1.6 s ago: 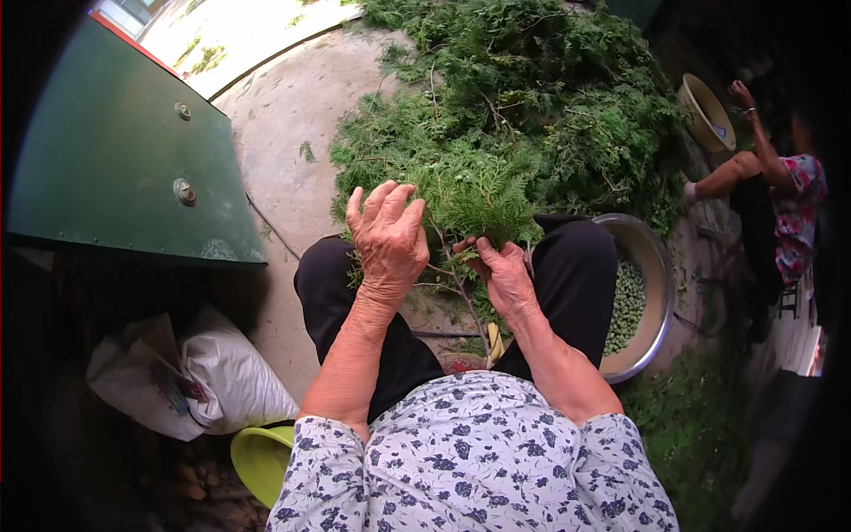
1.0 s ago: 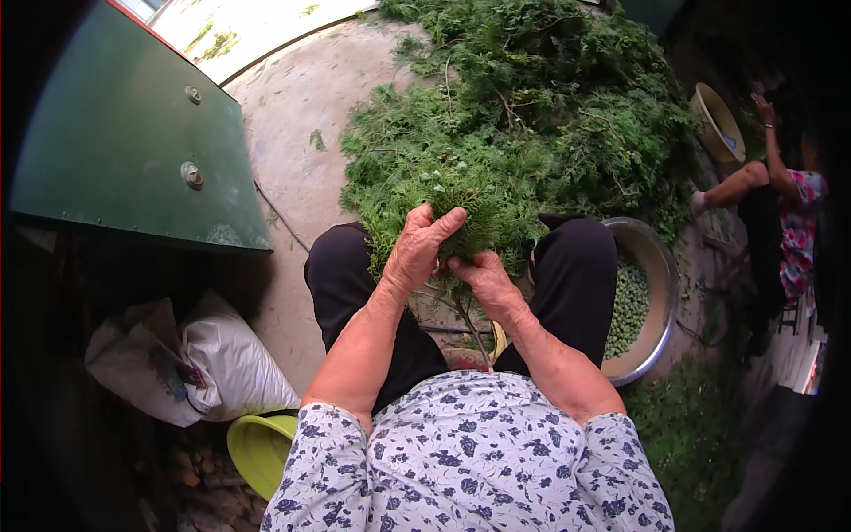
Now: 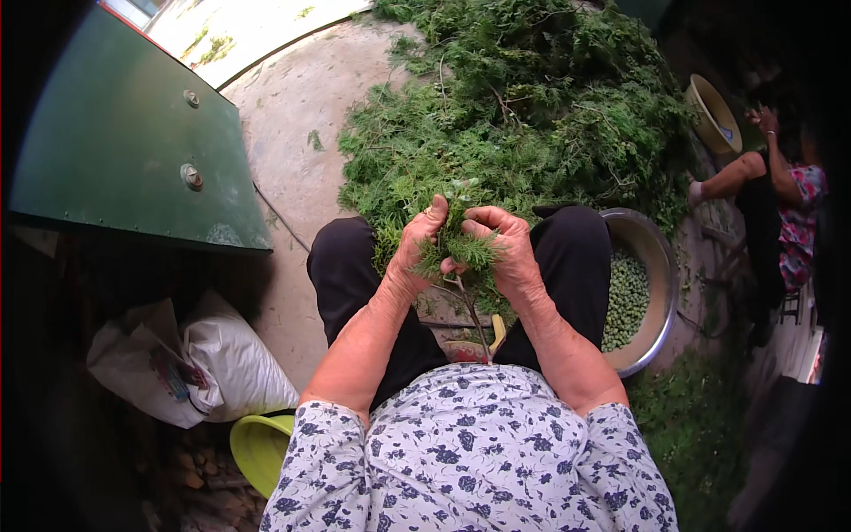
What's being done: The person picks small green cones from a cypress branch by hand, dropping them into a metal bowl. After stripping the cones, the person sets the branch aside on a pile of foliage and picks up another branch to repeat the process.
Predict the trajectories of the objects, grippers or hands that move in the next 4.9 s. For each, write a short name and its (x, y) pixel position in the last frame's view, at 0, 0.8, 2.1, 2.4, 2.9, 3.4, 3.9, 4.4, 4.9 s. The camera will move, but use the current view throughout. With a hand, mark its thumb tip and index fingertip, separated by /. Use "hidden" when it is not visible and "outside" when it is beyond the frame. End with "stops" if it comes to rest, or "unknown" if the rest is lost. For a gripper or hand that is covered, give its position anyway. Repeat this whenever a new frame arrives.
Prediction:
left hand: (441, 199)/(471, 207) (470, 240)/(464, 222) (474, 229)/(474, 217) (472, 229)/(471, 219) (475, 227)/(476, 221) (466, 237)/(457, 236) (469, 236)/(454, 242) (480, 240)/(473, 229) (475, 230)/(460, 241)
right hand: (468, 222)/(465, 220) (490, 220)/(490, 212) (485, 213)/(486, 209) (507, 204)/(502, 208) (499, 214)/(493, 218) (478, 226)/(485, 212) (466, 229)/(473, 200) (491, 210)/(489, 207) (522, 193)/(509, 200)

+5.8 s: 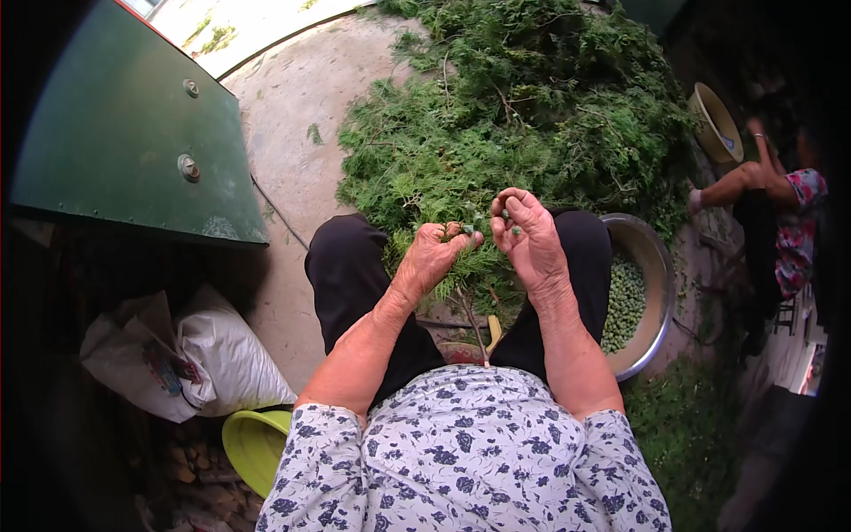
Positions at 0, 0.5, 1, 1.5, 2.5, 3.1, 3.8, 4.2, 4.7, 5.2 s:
forked cypress branch with green cones: (455, 259) (456, 262) (456, 262) (451, 252) (471, 251) (436, 147) (444, 142) (444, 127) (450, 127) (443, 122)
left hand: (474, 237)/(465, 248) (479, 250)/(468, 253) (476, 237)/(466, 249) (457, 220)/(447, 230) (539, 298)/(536, 273) (385, 116)/(397, 115) (433, 87)/(442, 85) (435, 107)/(434, 91) (447, 97)/(452, 96) (444, 88)/(451, 84)
right hand: (514, 195)/(504, 195) (498, 201)/(490, 205) (472, 228)/(474, 218) (660, 248)/(660, 236) (468, 217)/(461, 219) (467, 128)/(455, 129) (448, 125)/(442, 132) (469, 109)/(474, 117) (469, 86)/(473, 73) (470, 84)/(470, 75)

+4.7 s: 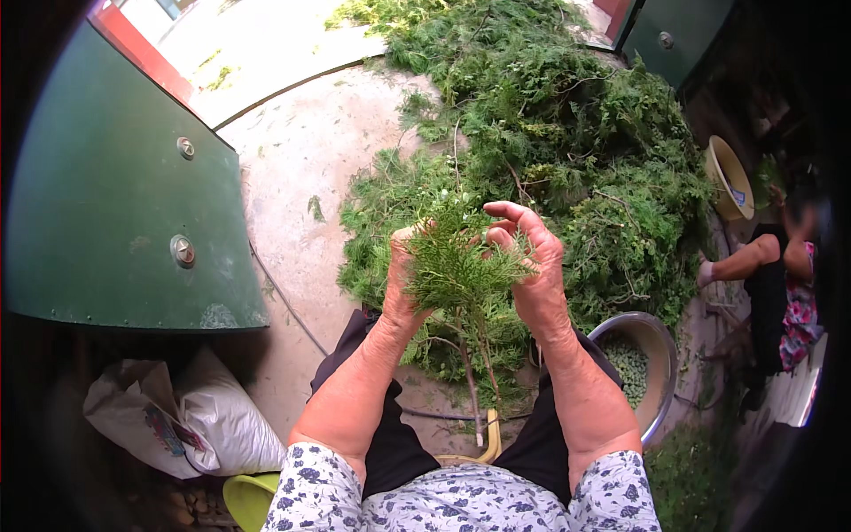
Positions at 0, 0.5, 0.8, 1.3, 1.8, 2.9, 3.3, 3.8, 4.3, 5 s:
forked cypress branch with green cones: (459, 279) (451, 281) (449, 280) (458, 283) (443, 294) (448, 297) stops
left hand: (458, 240)/(463, 237) (454, 234)/(464, 228) (449, 233)/(457, 229) (450, 237)/(462, 247) (460, 234)/(456, 237) (469, 251)/(476, 247) (478, 261)/(486, 252) (475, 255)/(469, 263) (479, 256)/(475, 248) (470, 243)/(469, 257)
right hand: (485, 235)/(491, 210) (487, 232)/(487, 215) (503, 215)/(488, 211) (533, 201)/(519, 195) (478, 271)/(466, 265) (513, 199)/(499, 203) (484, 224)/(478, 227) (469, 244)/(471, 235) (505, 217)/(498, 216) (482, 235)/(479, 228)

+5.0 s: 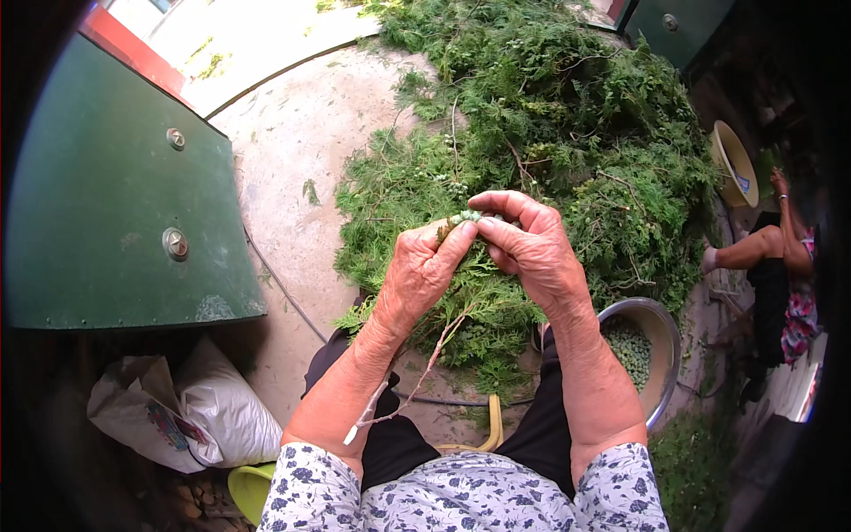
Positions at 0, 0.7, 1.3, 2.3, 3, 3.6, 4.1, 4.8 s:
forked cypress branch with green cones: (449, 290) (453, 289) (450, 289) (439, 289) (449, 294) (481, 272) (525, 273) (534, 265)
left hand: (471, 228)/(470, 242) (475, 236)/(467, 247) (479, 235)/(465, 245) (458, 209)/(442, 234) (485, 238)/(472, 231) (476, 230)/(473, 225) (390, 200)/(411, 200) (508, 267)/(501, 270)
right hand: (484, 220)/(481, 212) (489, 226)/(478, 206) (492, 222)/(483, 212) (658, 354)/(660, 342) (507, 231)/(487, 240) (513, 220)/(522, 211) (566, 193)/(560, 189) (583, 206)/(572, 198)

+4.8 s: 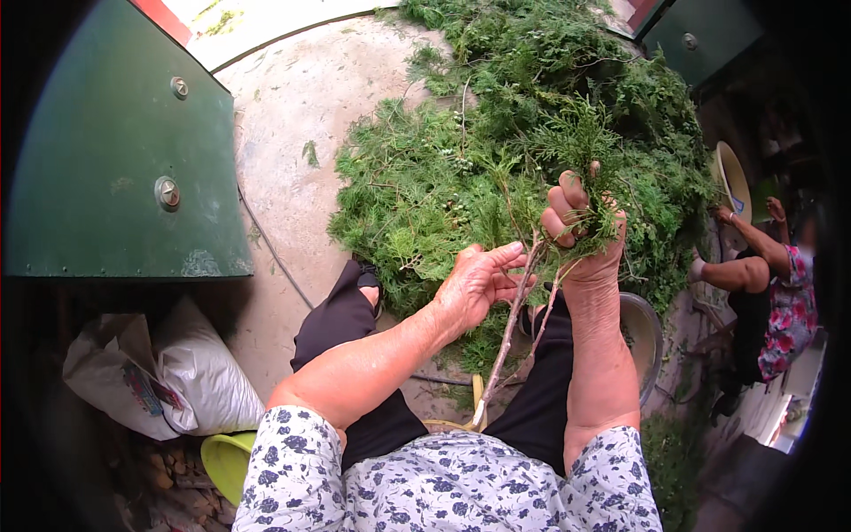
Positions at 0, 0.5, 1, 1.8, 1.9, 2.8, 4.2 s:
forked cypress branch with green cones: (545, 239) (537, 235) (500, 200) (477, 179) (479, 179) (500, 192) (497, 178)
left hand: (518, 240)/(506, 244) (509, 245)/(453, 208) (468, 210)/(415, 172) (472, 219)/(415, 153) (475, 222)/(428, 154) (501, 222)/(515, 162) (413, 157)/(401, 128)
right hand: (601, 186)/(593, 177) (613, 179)/(594, 179) (580, 172)/(568, 169) (512, 188)/(509, 176) (507, 194)/(498, 182) (520, 206)/(529, 183) (518, 199)/(519, 187)

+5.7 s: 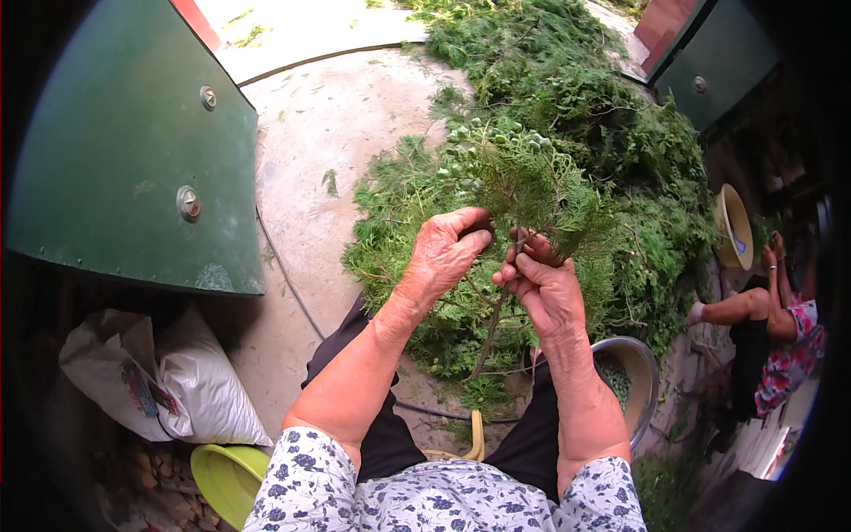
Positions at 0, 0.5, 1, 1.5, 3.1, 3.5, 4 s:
forked cypress branch with green cones: (512, 226) (482, 236) (479, 237) (463, 237) stops
left hand: (487, 236)/(491, 217) (480, 211)/(483, 194) (486, 224)/(481, 208) (477, 229)/(471, 217) (494, 229)/(487, 212) (494, 231)/(488, 219) (499, 236)/(492, 222)
right hand: (521, 254)/(520, 234) (492, 272)/(487, 255) (489, 273)/(488, 255) (508, 244)/(526, 223) (521, 231)/(520, 215) (524, 230)/(525, 222) (547, 214)/(537, 209)

